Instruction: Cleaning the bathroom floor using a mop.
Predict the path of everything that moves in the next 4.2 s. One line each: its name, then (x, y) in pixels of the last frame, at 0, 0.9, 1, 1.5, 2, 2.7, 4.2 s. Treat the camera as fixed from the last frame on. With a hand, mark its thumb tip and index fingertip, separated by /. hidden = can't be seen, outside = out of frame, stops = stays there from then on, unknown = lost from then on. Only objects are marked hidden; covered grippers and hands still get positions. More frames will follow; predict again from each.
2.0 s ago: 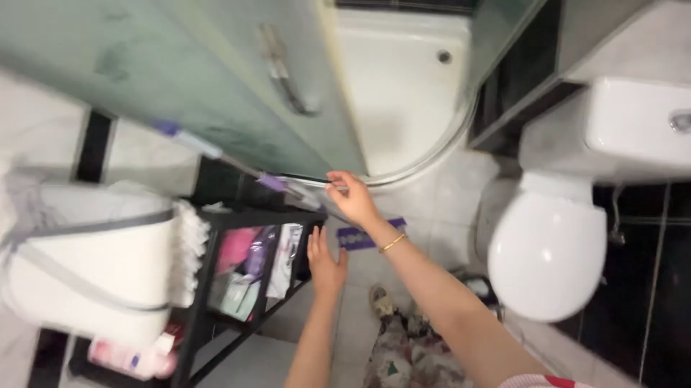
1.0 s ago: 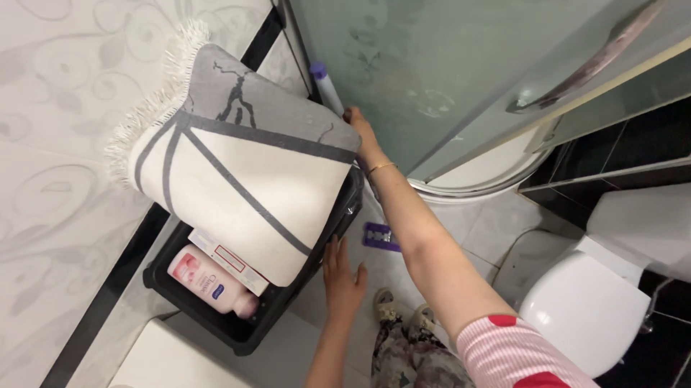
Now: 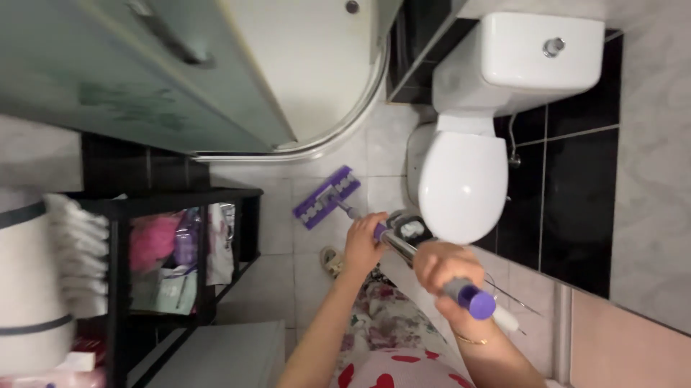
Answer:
purple flat mop: (367, 223) (441, 159) (444, 163) (428, 201) (414, 259) (411, 184) (394, 194)
left hand: (391, 243)/(384, 217) (442, 182)/(433, 178) (443, 189)/(435, 185) (429, 231)/(420, 223) (418, 285)/(419, 277) (428, 199)/(422, 193) (409, 206)/(410, 203)
right hand: (439, 307)/(441, 297) (501, 227)/(501, 242) (507, 229)/(500, 247) (491, 280)/(480, 291) (500, 358)/(490, 362) (490, 259)/(482, 272) (504, 252)/(492, 264)

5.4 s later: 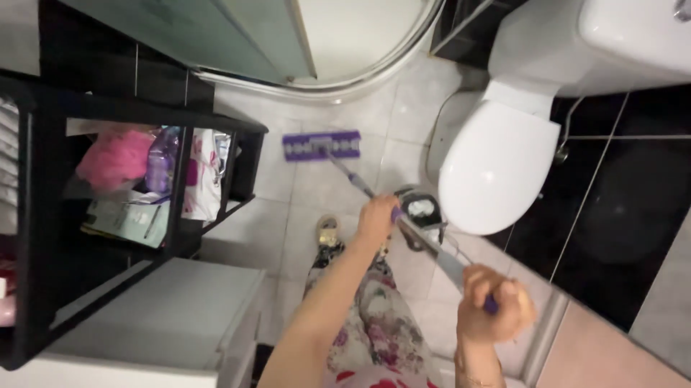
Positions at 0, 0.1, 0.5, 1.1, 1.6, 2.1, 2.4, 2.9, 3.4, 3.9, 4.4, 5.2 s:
purple flat mop: (375, 198) (388, 217) (435, 228) (455, 177) (427, 229) (397, 249) (369, 217) (378, 204) (375, 203) (355, 200) (354, 197) (344, 198)
small black waste bin: (420, 217) (420, 217) (420, 217) (420, 217) (420, 217) (420, 217) (420, 217) (420, 217) (407, 223) (413, 183) (437, 111) (450, 101)
left hand: (393, 216)/(395, 210) (403, 232)/(406, 226) (439, 241)/(443, 233) (456, 202)/(462, 195) (432, 248)/(433, 241) (395, 264)/(399, 258) (372, 224)/(379, 219) (378, 205)/(374, 207) (372, 206)/(368, 208) (353, 206)/(347, 207) (353, 207)/(348, 212) (349, 201)/(348, 201)
right hand: (514, 292)/(501, 310) (524, 309)/(510, 328) (611, 371)/(584, 383) (549, 299)/(538, 304) (550, 352)/(528, 353) (492, 368)/(478, 373) (395, 306)/(432, 277) (420, 256)/(425, 257) (393, 249)/(403, 252) (410, 219)/(416, 219) (422, 142)/(431, 151) (380, 201)/(385, 197)

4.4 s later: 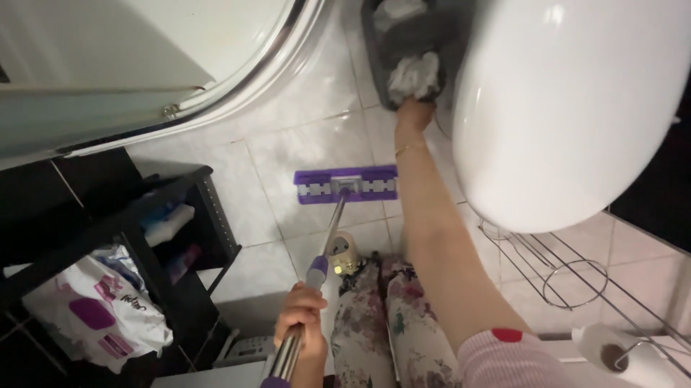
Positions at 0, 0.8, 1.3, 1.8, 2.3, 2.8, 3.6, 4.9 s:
purple flat mop: (313, 281) (302, 280) (378, 335) (527, 356) (445, 363) (307, 386) (279, 370) hidden
small black waste bin: (410, 45) (416, 20) stops
wire toilet paper stand with roll: (588, 302) (588, 302) (588, 302) (593, 313) (582, 322) (421, 311) (302, 119) (310, 103)
left hand: (315, 305)/(310, 316) (313, 279)/(310, 283) (394, 337)/(384, 340) (548, 373)/(567, 371) (453, 354)/(460, 352) outside (298, 382)/outside outside
right hand: (415, 90)/(433, 96) (373, 231)/(380, 219) (633, 374)/(639, 368) (613, 347)/(607, 331) outside/(565, 380) (446, 339)/(436, 327) (303, 93)/(275, 79) unknown

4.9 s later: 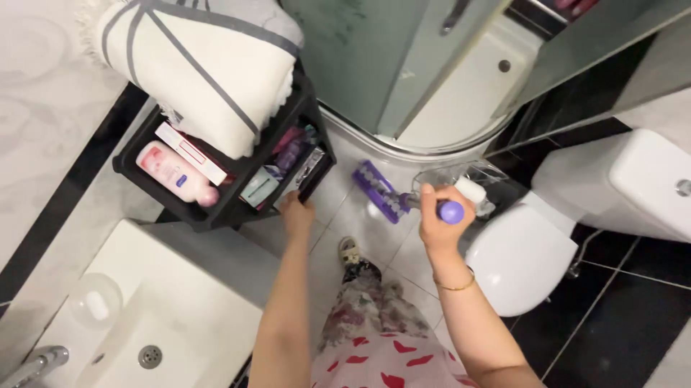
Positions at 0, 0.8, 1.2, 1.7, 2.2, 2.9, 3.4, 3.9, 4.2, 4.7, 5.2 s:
purple flat mop: (413, 200) (358, 152) (376, 166) (427, 204) (448, 233) (452, 268) (455, 310) (473, 282) (457, 222) (468, 198) (442, 192)
black shelf cart with folded rug and toiletries: (227, 135) (225, 170) (242, 205) (285, 247) (323, 309) (315, 349) outside (312, 368) stops
left hand: (308, 201)/(300, 193) (282, 199)/(280, 197) (302, 203)/(295, 199) (336, 238)/(325, 231) (358, 274)/(348, 267) (365, 337)/(356, 330) (390, 364)/(381, 356) (442, 317)/(426, 310) (458, 223)/(453, 209) (468, 207)/(463, 199) (447, 207)/(437, 205)
right hand: (425, 187)/(429, 204) (389, 157)/(392, 172) (417, 168)/(419, 183) (475, 202)/(477, 214) (497, 225)/(499, 239) (499, 266)/(500, 275) (512, 311)/(515, 321) (531, 282)/(530, 290) (530, 242)/(529, 243) (590, 229)/(578, 252) (536, 252)/(525, 270)

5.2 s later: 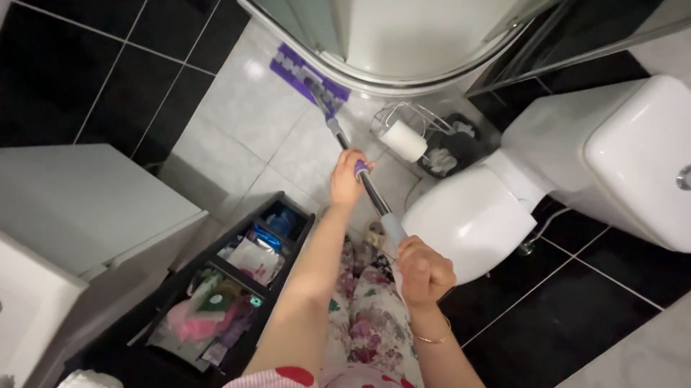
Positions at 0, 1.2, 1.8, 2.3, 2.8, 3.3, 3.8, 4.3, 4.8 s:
purple flat mop: (349, 148) (267, 147) (317, 204) (273, 182) (187, 170) (202, 175) (223, 199) (255, 193) (303, 184)
left hand: (374, 164)/(363, 160) (308, 156)/(299, 148) (362, 211)/(348, 194) (323, 188)/(311, 172) (230, 179)/(221, 165) (248, 184)/(238, 173) (274, 190)/(258, 189) (306, 184)/(286, 180) (359, 181)/(338, 168)
right hand: (421, 261)/(411, 276) (332, 198)/(357, 217) (362, 319)/(387, 309) (416, 248)/(423, 255) (237, 215)/(258, 221) (261, 198)/(274, 212) (245, 224)/(271, 230) (272, 252)/(299, 257) (323, 253)/(351, 263)

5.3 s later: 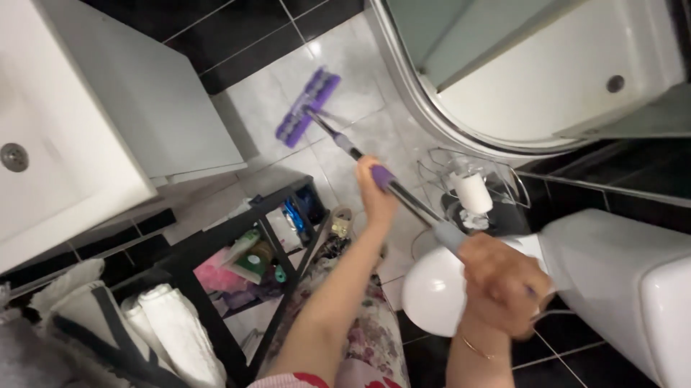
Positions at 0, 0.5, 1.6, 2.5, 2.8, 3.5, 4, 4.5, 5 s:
purple flat mop: (360, 156) (263, 145) (346, 105) (411, 155) (424, 200) (419, 253) (430, 196) (409, 247) (431, 197)
left hand: (388, 178)/(378, 164) (285, 145)/(275, 142) (370, 120)/(361, 120) (406, 182)/(413, 176) (421, 226)/(425, 218) (413, 269)/(421, 266) (425, 205)/(434, 198) (414, 261)/(418, 249) (433, 218)/(441, 210)
right hand: (492, 284)/(504, 296) (308, 191)/(320, 196) (418, 170)/(427, 189) (499, 287)/(481, 300) (517, 354)/(497, 364) outside (469, 307)/(484, 330) (488, 361)/(498, 377) (496, 338)/(503, 340)

